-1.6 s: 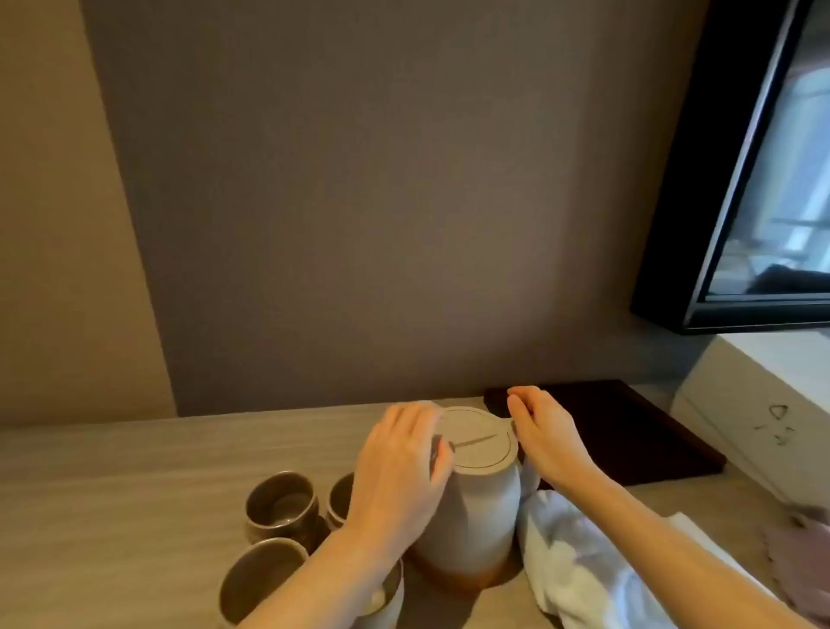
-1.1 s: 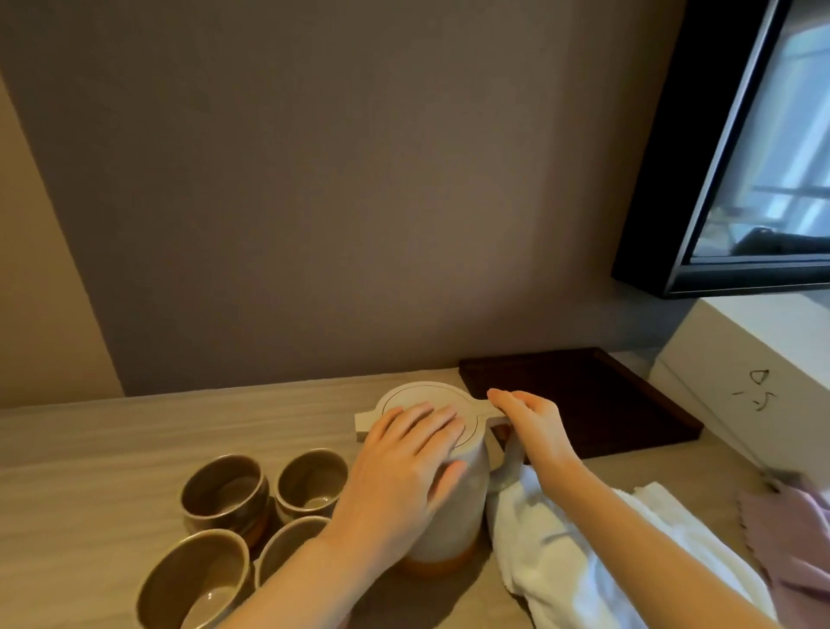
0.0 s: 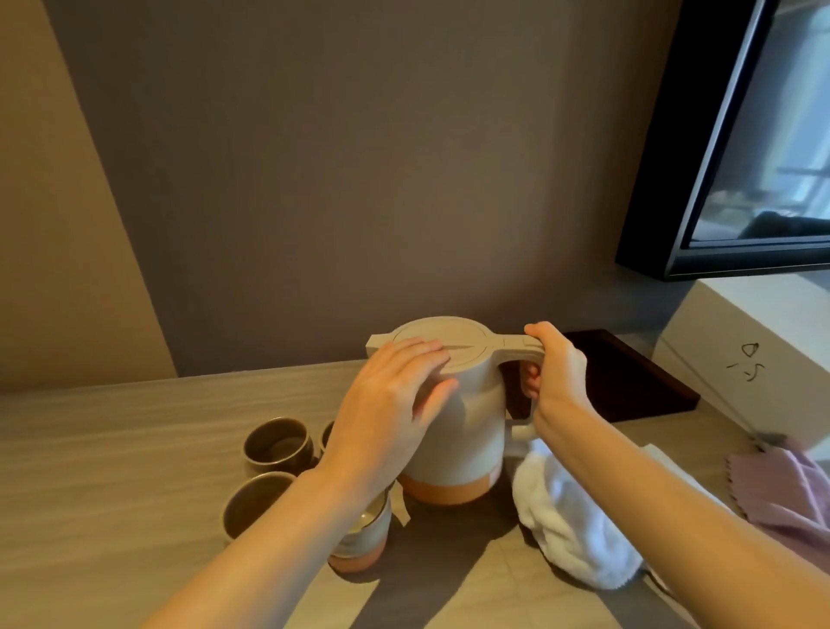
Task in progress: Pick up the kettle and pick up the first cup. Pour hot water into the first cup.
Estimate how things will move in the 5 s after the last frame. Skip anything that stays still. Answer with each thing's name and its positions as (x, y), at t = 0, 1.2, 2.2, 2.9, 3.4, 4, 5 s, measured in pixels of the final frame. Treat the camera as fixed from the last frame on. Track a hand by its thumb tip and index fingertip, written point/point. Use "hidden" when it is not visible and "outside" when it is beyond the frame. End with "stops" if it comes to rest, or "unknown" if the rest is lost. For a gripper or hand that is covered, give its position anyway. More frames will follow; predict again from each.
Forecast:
beige kettle with orange base: (451, 412) (474, 477) (463, 471) (430, 555) (442, 612) outside outside
ceramic cup with orange base: (359, 529) (366, 522) (320, 451) (294, 505) (307, 533) (303, 552) (299, 558)
left hand: (454, 383)/(449, 346) (399, 542)/(346, 469) (371, 452)/(305, 396) (362, 520)/(298, 442) (369, 565)/(306, 464) (366, 581)/(301, 476) (361, 576)/(289, 487)
right hand: (527, 328)/(522, 348) (552, 337)/(542, 352) (552, 312)/(549, 323) (516, 360)/(515, 386) (517, 397)/(514, 431) (501, 396)/(503, 437) (483, 383)/(484, 421)

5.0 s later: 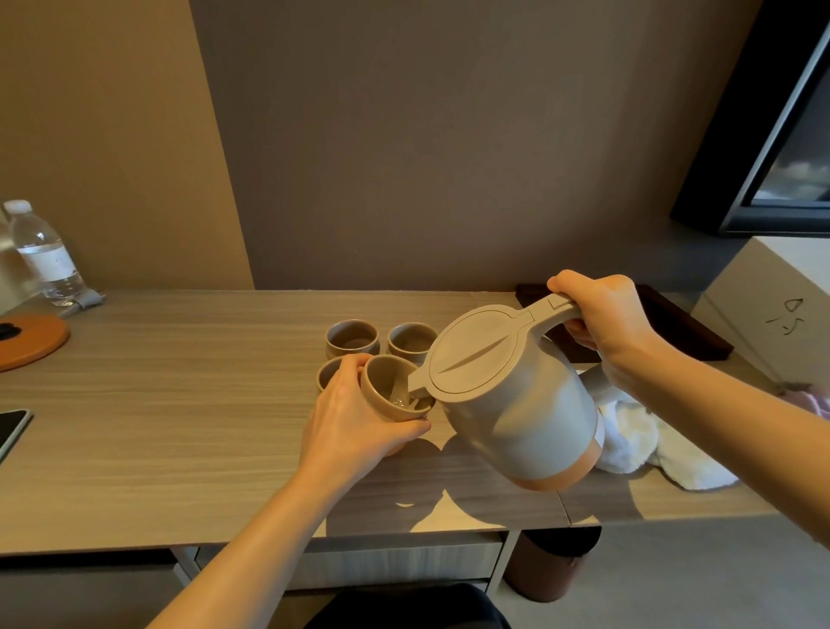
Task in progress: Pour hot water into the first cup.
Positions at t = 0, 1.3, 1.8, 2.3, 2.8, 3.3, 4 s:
beige kettle with orange base: (514, 397) (526, 396) (533, 395) (539, 394) (539, 396) (533, 396) (525, 382)
ceramic cup with orange base: (393, 394) (405, 407) (412, 409) (419, 409) (421, 412) (416, 410) (418, 382)
left hand: (433, 421)/(378, 355) (447, 429)/(384, 370) (454, 428)/(390, 371) (460, 425)/(396, 370) (462, 426)/(399, 374) (457, 423)/(393, 374) (457, 384)/(389, 346)
right hand: (548, 280)/(546, 310) (556, 274)/(558, 305) (561, 273)/(560, 304) (565, 273)/(563, 305) (565, 278)/(561, 312) (564, 284)/(561, 314) (593, 286)/(585, 303)

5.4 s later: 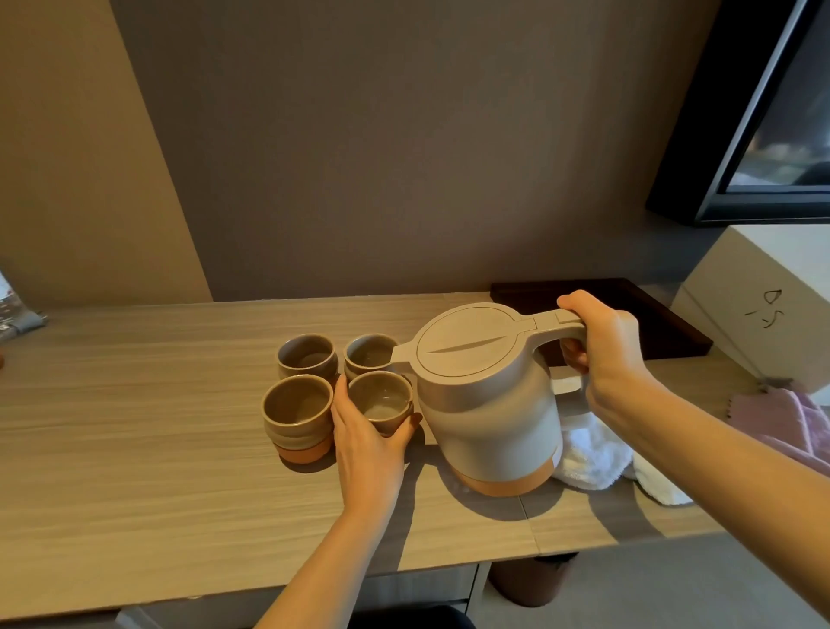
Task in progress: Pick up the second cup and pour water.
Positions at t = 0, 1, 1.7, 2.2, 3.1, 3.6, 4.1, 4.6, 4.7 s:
beige kettle with orange base: (486, 399) (471, 406) (473, 399) (464, 400) (461, 424) (464, 424) (464, 428) stops
ceramic cup with orange base: (381, 409) (343, 405) stops
ceramic cup with orange base: (300, 419) (300, 416) (280, 404) (312, 391) (325, 403) (328, 413) (328, 423) (328, 431) (326, 434)
left hand: (413, 414)/(341, 370) (340, 431)/(286, 390) (320, 408)/(263, 366) (358, 432)/(306, 352) (366, 448)/(320, 360) (372, 455)/(319, 368) (375, 465)/(316, 382) (376, 468)/(316, 388) (378, 473)/(316, 392)
right hand: (558, 297)/(551, 310) (542, 300)/(536, 318) (551, 283)/(544, 304) (534, 268)/(529, 294) (502, 286)/(501, 317) (495, 283)/(499, 317) (488, 286)/(492, 318) stops

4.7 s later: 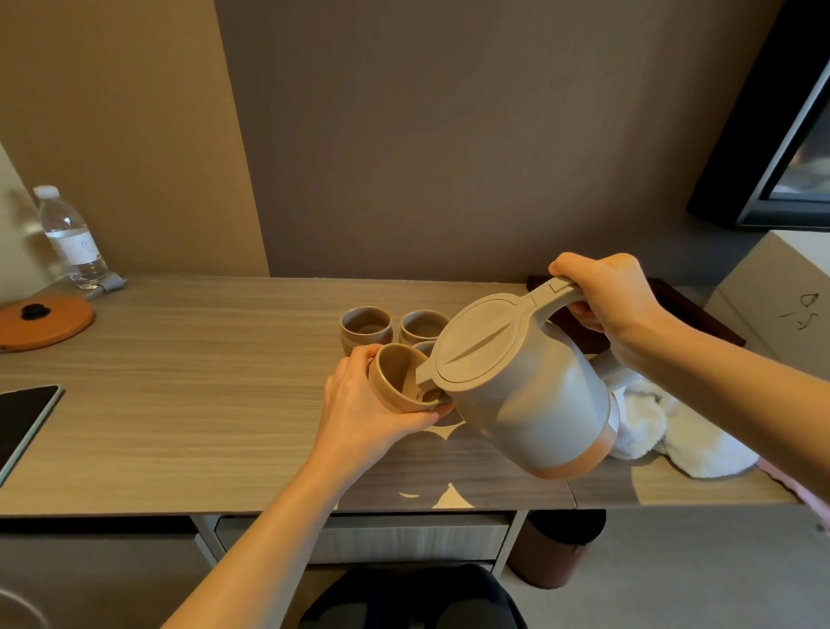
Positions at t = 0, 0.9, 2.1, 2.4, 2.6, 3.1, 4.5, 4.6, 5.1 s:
beige kettle with orange base: (524, 385) (522, 389) (518, 388) (516, 389) (516, 389) (515, 391) (512, 394) (512, 394) (512, 401)
ceramic cup with orange base: (401, 383) (402, 394) (401, 403) (399, 405) (399, 406) (400, 412) (399, 418) (399, 417) (396, 411)
left hand: (446, 418)/(391, 348) (443, 426)/(388, 361) (442, 429)/(385, 368) (441, 432)/(383, 372) (440, 433)/(384, 373) (442, 438)/(386, 378) (439, 443)/(387, 385) (439, 443)/(386, 385) (438, 433)/(383, 377)
right hand: (550, 264)/(554, 292) (541, 269)/(539, 296) (534, 266)/(541, 297) (531, 269)/(540, 298) (529, 269)/(536, 299) (525, 272)/(528, 300) (518, 276)/(526, 307) (521, 277)/(529, 309) (544, 286)/(546, 309)

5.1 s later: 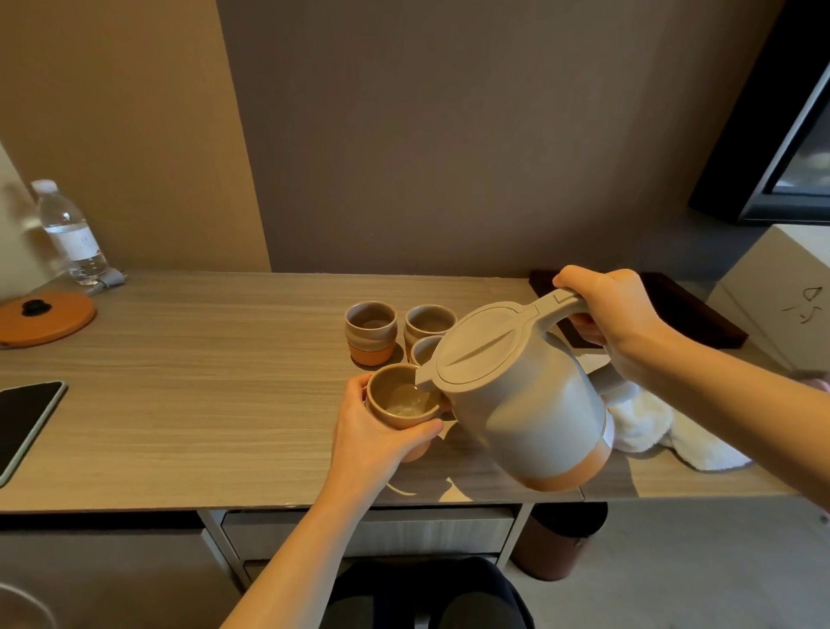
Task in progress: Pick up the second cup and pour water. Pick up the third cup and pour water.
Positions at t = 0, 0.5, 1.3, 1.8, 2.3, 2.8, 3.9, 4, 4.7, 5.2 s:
beige kettle with orange base: (521, 394) (526, 386) (530, 369) (527, 369) (528, 367) (538, 361) (533, 352) (534, 351) (536, 335) (529, 339)
ceramic cup with orange base: (403, 406) (405, 387) (372, 375) (376, 371) stops
ceramic cup with orange base: (429, 324) (429, 324) (429, 324) (429, 324) (429, 324) (429, 324) (431, 323) (431, 321) (416, 259) (384, 296)
left hand: (447, 427)/(391, 372) (447, 402)/(386, 351) (407, 381)/(350, 348) (409, 379)/(355, 346) (413, 383)/(350, 341) (409, 322)/(397, 297) (425, 348)/(444, 309) (428, 346)/(440, 305) (437, 263)/(403, 220) (413, 295)/(367, 257)
right hand: (554, 279)/(556, 303) (581, 273)/(582, 298) (595, 272)/(591, 293) (590, 274)/(587, 294) (594, 271)/(588, 292) (607, 268)/(601, 284) (596, 267)/(590, 287) (597, 268)/(593, 289) (614, 245)/(609, 264) (619, 231)/(611, 251)

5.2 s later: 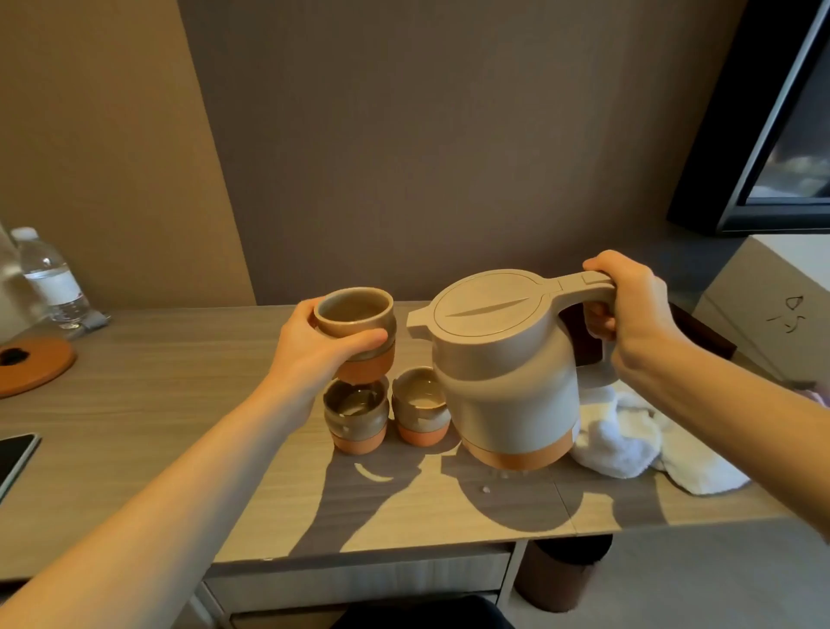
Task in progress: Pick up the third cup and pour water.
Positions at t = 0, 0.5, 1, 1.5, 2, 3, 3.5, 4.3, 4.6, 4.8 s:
beige kettle with orange base: (504, 371) (497, 383) (508, 404) (512, 418) (516, 420) (519, 429) stops
ceramic cup with orange base: (357, 333) (367, 382) (384, 395) (390, 407) (396, 420) (403, 440) (400, 443) stops
left hand: (386, 331)/(340, 294) (404, 413)/(359, 345) (422, 430)/(381, 353) (431, 448)/(392, 371) (433, 462)/(391, 388) (441, 477)/(390, 405) (440, 478)/(387, 407) stops
right hand: (585, 260)/(579, 279) (571, 266)/(569, 292) (560, 285)/(557, 313) (550, 297)/(547, 328) (535, 298)/(540, 335) (528, 301)/(532, 339) (522, 303)/(525, 338) (518, 305)/(521, 341) (512, 304)/(520, 344) (509, 302)/(520, 342)

